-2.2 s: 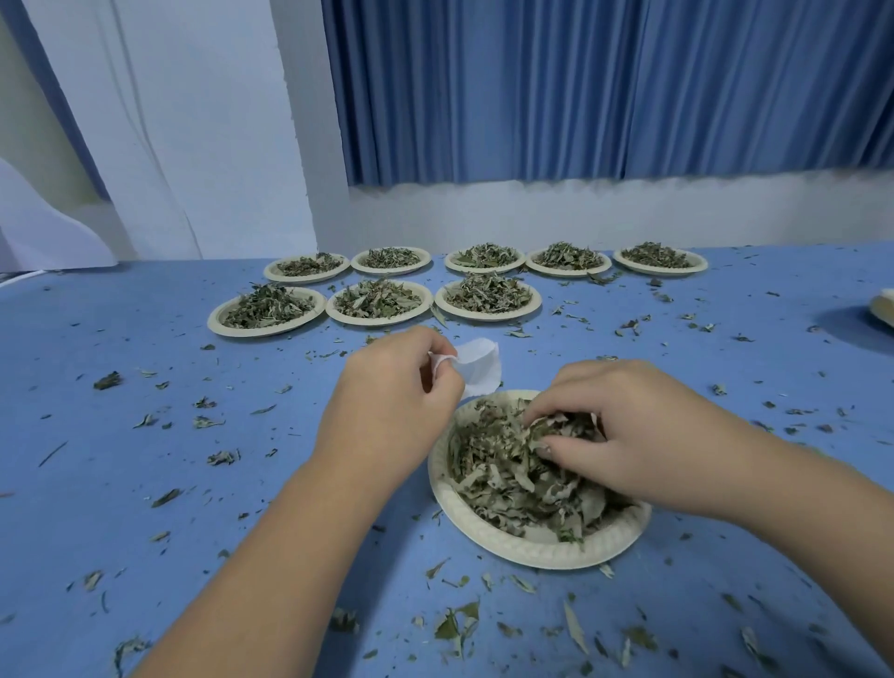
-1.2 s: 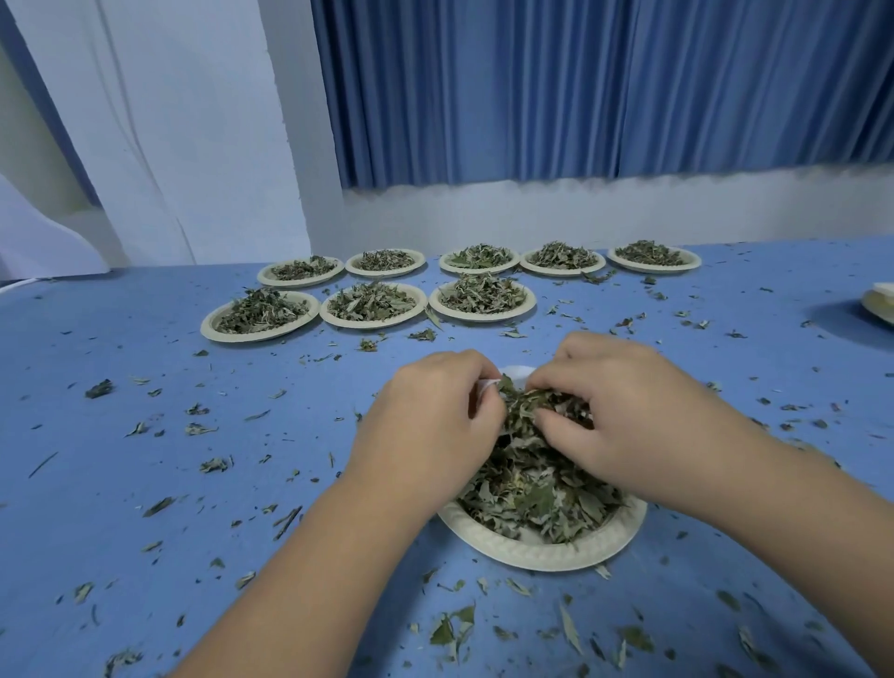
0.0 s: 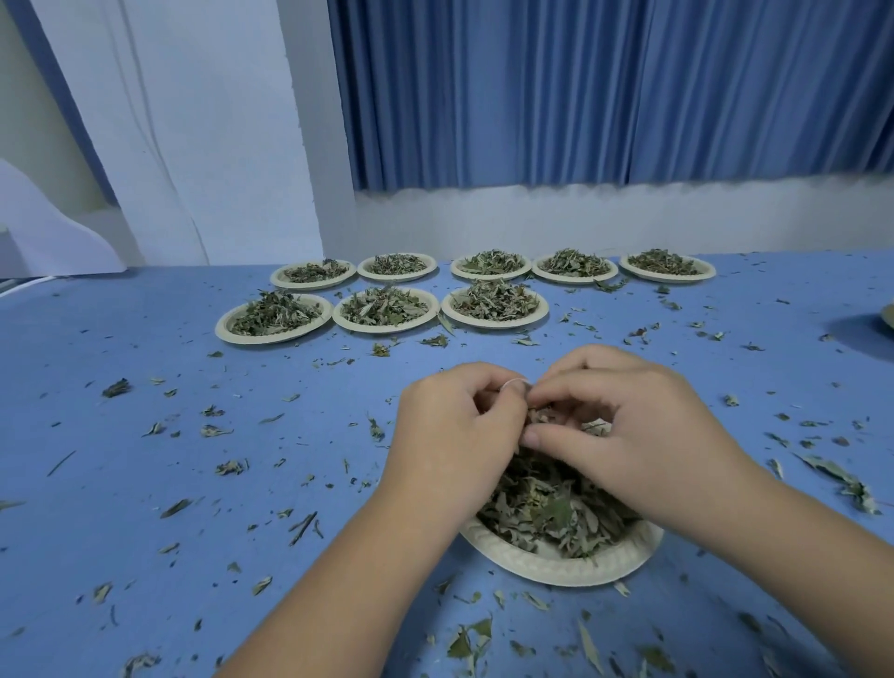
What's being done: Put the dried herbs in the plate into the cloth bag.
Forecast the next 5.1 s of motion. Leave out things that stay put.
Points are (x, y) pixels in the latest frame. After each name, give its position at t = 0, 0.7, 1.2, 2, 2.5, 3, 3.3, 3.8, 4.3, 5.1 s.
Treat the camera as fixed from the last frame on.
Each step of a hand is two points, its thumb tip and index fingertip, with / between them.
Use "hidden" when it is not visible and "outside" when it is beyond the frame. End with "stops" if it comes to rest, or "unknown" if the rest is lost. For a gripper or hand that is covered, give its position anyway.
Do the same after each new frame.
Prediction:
small white cloth bag: (518, 389) (506, 374) (484, 364) (473, 377) (481, 381) (488, 387) (496, 394) (518, 400) (461, 351) (481, 379)
handful of dried herbs: (556, 418) (521, 395) (498, 373) (486, 358) (493, 369) (505, 392) (508, 386) (485, 366) (461, 346) (472, 371)
left hand: (519, 381)/(541, 395) (501, 359)/(527, 368) (469, 352)/(491, 359) (458, 336)/(482, 338) (468, 338)/(491, 337) (483, 347)/(511, 347) (479, 347)/(510, 348) (511, 354)/(545, 360) (423, 313)/(450, 315) (454, 340)/(479, 345)
right hand: (523, 434)/(513, 410) (494, 417)/(482, 390) (473, 385)/(473, 360) (471, 366)/(464, 356) (476, 364)/(480, 361) (487, 371)/(489, 369) (480, 357)/(484, 354) (504, 369)/(493, 366) (609, 519)/(549, 417) (568, 486)/(545, 463)

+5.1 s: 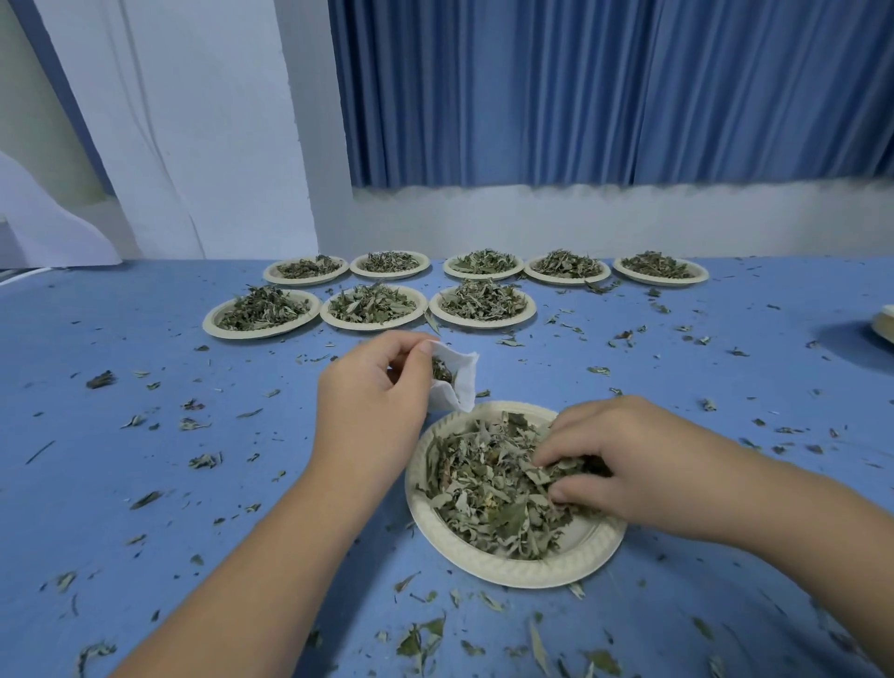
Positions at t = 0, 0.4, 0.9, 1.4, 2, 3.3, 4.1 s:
small white cloth bag: (448, 379) (463, 384) (470, 409) (469, 399) (469, 399) (457, 390) (421, 376)
handful of dried herbs: (570, 472) (571, 422) (501, 386) (489, 374) (480, 376) (459, 367) (432, 361)
left hand: (423, 339)/(446, 345) (437, 343)/(461, 349) (465, 357)/(486, 361) (467, 353)/(495, 357) (462, 351)/(494, 354) (442, 345)/(467, 352) (403, 335)/(427, 335)
right hand: (532, 488)/(512, 464) (564, 422)/(551, 395) (477, 384)/(473, 371) (461, 386)/(463, 365) (462, 374)/(469, 368) (454, 367)/(450, 363) (459, 369)/(412, 340)

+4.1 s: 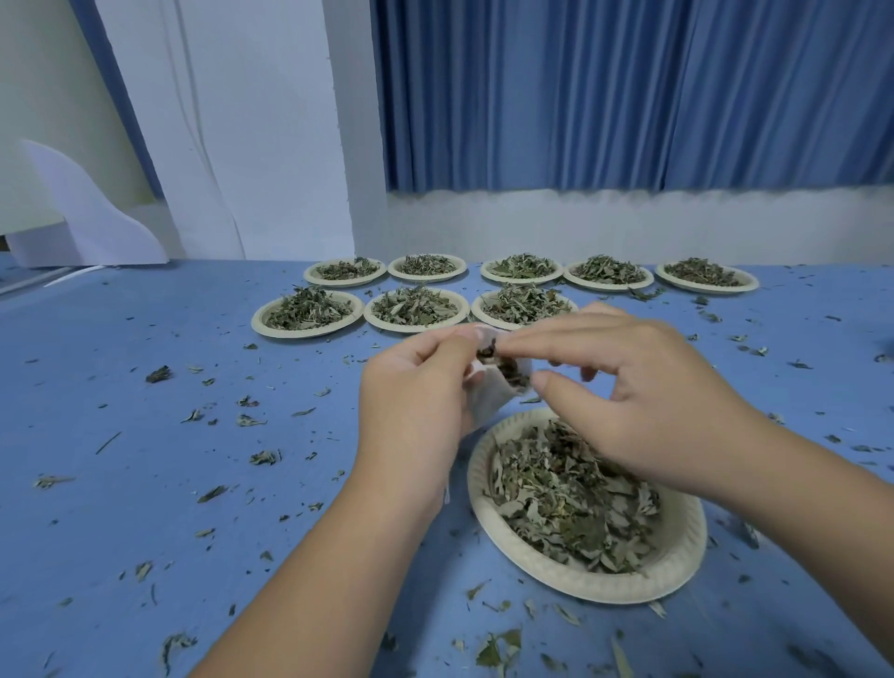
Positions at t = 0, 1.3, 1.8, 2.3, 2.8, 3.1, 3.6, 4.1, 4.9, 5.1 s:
small white cloth bag: (492, 380) (450, 363) (460, 365) (484, 372) (523, 398) (555, 405) (555, 437) (561, 448) (549, 436) (552, 438)
handful of dried herbs: (503, 365) (453, 345) (462, 351) (478, 363) (515, 392) hidden hidden hidden hidden hidden
handful of dried herbs: hidden (533, 491) (523, 502) (544, 496) (581, 413) (572, 422) (576, 414) (569, 427) (557, 421) hidden
left hand: (474, 338)/(499, 338) (414, 313)/(442, 314) (428, 319)/(454, 330) (454, 333)/(479, 337) (503, 359)/(520, 357) (543, 382)/(571, 381) (551, 387)/(585, 410) (555, 391)/(593, 415) (541, 385)/(563, 394) (546, 383)/(567, 395)
right hand: (534, 374)/(489, 344) (507, 520)/(479, 438) (505, 512)/(493, 488) (528, 476)/(495, 474) (553, 400)/(565, 404) (566, 412)/(571, 431) (549, 414)/(555, 426) (553, 415)/(558, 433) (551, 464)/(581, 410) (564, 450)/(563, 423)

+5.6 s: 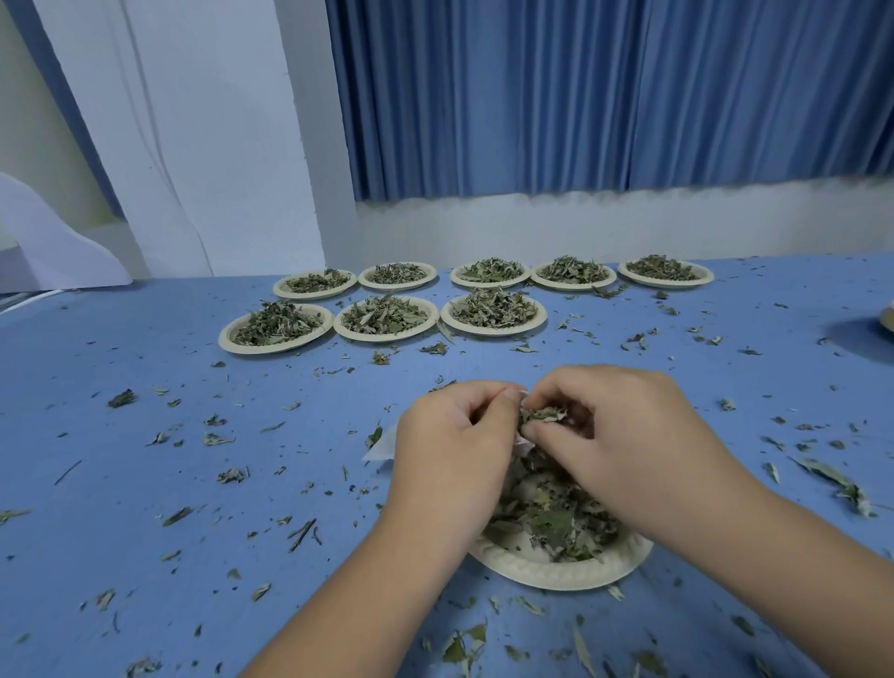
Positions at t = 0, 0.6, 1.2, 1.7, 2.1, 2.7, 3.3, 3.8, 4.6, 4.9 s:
small white cloth bag: (520, 436) (518, 432) (505, 419) (507, 417) (491, 404) (488, 407) (488, 409) (467, 394) (486, 403) (490, 409)
handful of dried herbs: (546, 418) (531, 403) (514, 391) (504, 391) (497, 392) (510, 399) (501, 390) (494, 384) (511, 385) (514, 395)
left hand: (510, 386)/(543, 401) (506, 380)/(539, 391) (493, 367)/(523, 380) (498, 371)/(524, 380) (475, 366)/(506, 377) (467, 364)/(493, 363) (473, 365)/(502, 373) (443, 354)/(460, 356) (466, 365)/(494, 361) (477, 369)/(505, 368)
right hand: (522, 424)/(519, 414) (506, 421)/(510, 390) (492, 414)/(501, 391) (493, 400)/(488, 399) (497, 388)/(486, 360) (509, 385)/(500, 384) (476, 379)/(478, 392) (475, 477)/(507, 306) (493, 393)/(498, 359) (493, 408)/(486, 382)

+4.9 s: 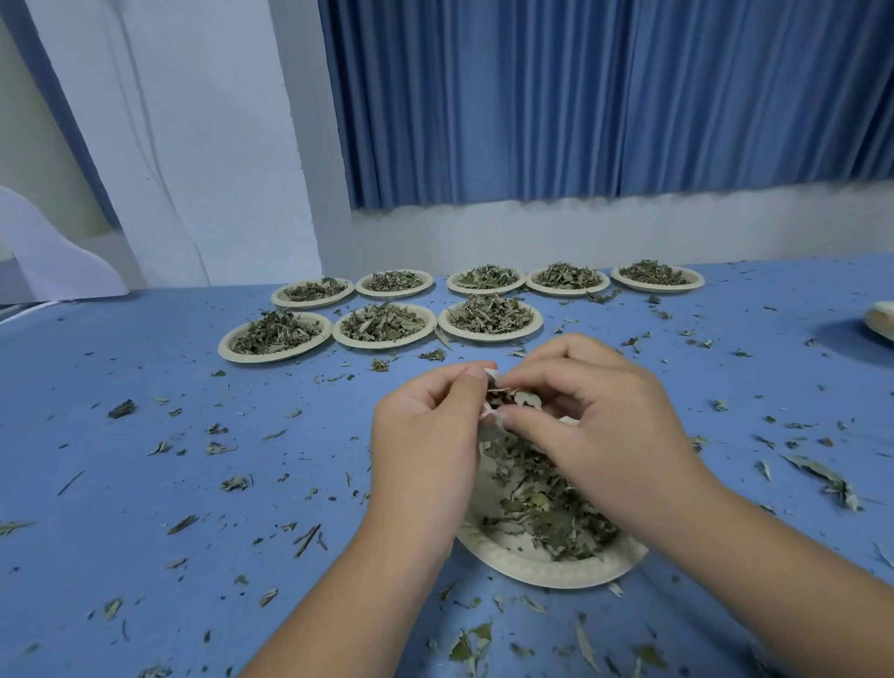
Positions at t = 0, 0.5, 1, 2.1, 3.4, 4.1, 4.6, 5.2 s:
small white cloth bag: (490, 412) (505, 425) (504, 421) (476, 401) (472, 397) (467, 391) (472, 394) (485, 408)
handful of dried herbs: (514, 398) hidden hidden (484, 385) hidden (461, 378) hidden hidden
handful of dried herbs: hidden hidden hidden hidden hidden (559, 495) (542, 500) (539, 504)
left hand: (477, 374)/(505, 373) (492, 375)/(516, 377) (489, 375)/(520, 382) (450, 359)/(470, 352) (447, 353)/(475, 364) (425, 342)/(452, 364) (442, 361)/(457, 368) (472, 388)/(471, 366)
right hand: (494, 411)/(487, 387) (503, 401)/(497, 400) (485, 408)/(472, 379) (468, 461)/(504, 400) (455, 401)/(445, 403) (539, 492)/(522, 441) (521, 534)/(504, 458) (523, 516)/(541, 505)

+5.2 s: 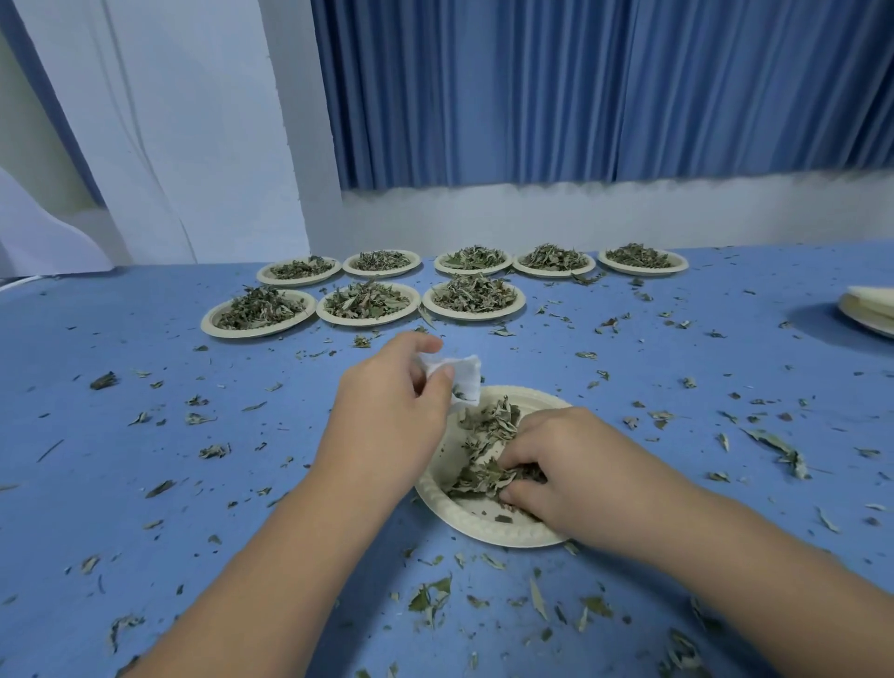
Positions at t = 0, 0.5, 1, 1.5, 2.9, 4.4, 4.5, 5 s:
small white cloth bag: (455, 379) (452, 388) (454, 379) (432, 358) (428, 349) stops
handful of dried herbs: (506, 471) (525, 418) (493, 395) (475, 370) (458, 352) (471, 356) (455, 349) (460, 348)
left hand: (443, 359)/(442, 339) (443, 387)/(405, 429) (456, 395)/(420, 427) (443, 376)/(423, 417) (437, 375)/(437, 414) (430, 369)/(436, 405) (424, 366)/(429, 401) (421, 365)/(417, 393)
right hand: (490, 482)/(508, 472) (514, 415)/(514, 405) (489, 380)/(497, 394) (455, 385)/(446, 382) (438, 368)/(451, 347) (436, 367)/(425, 352) (435, 368)/(432, 347) (451, 356)/(425, 338)

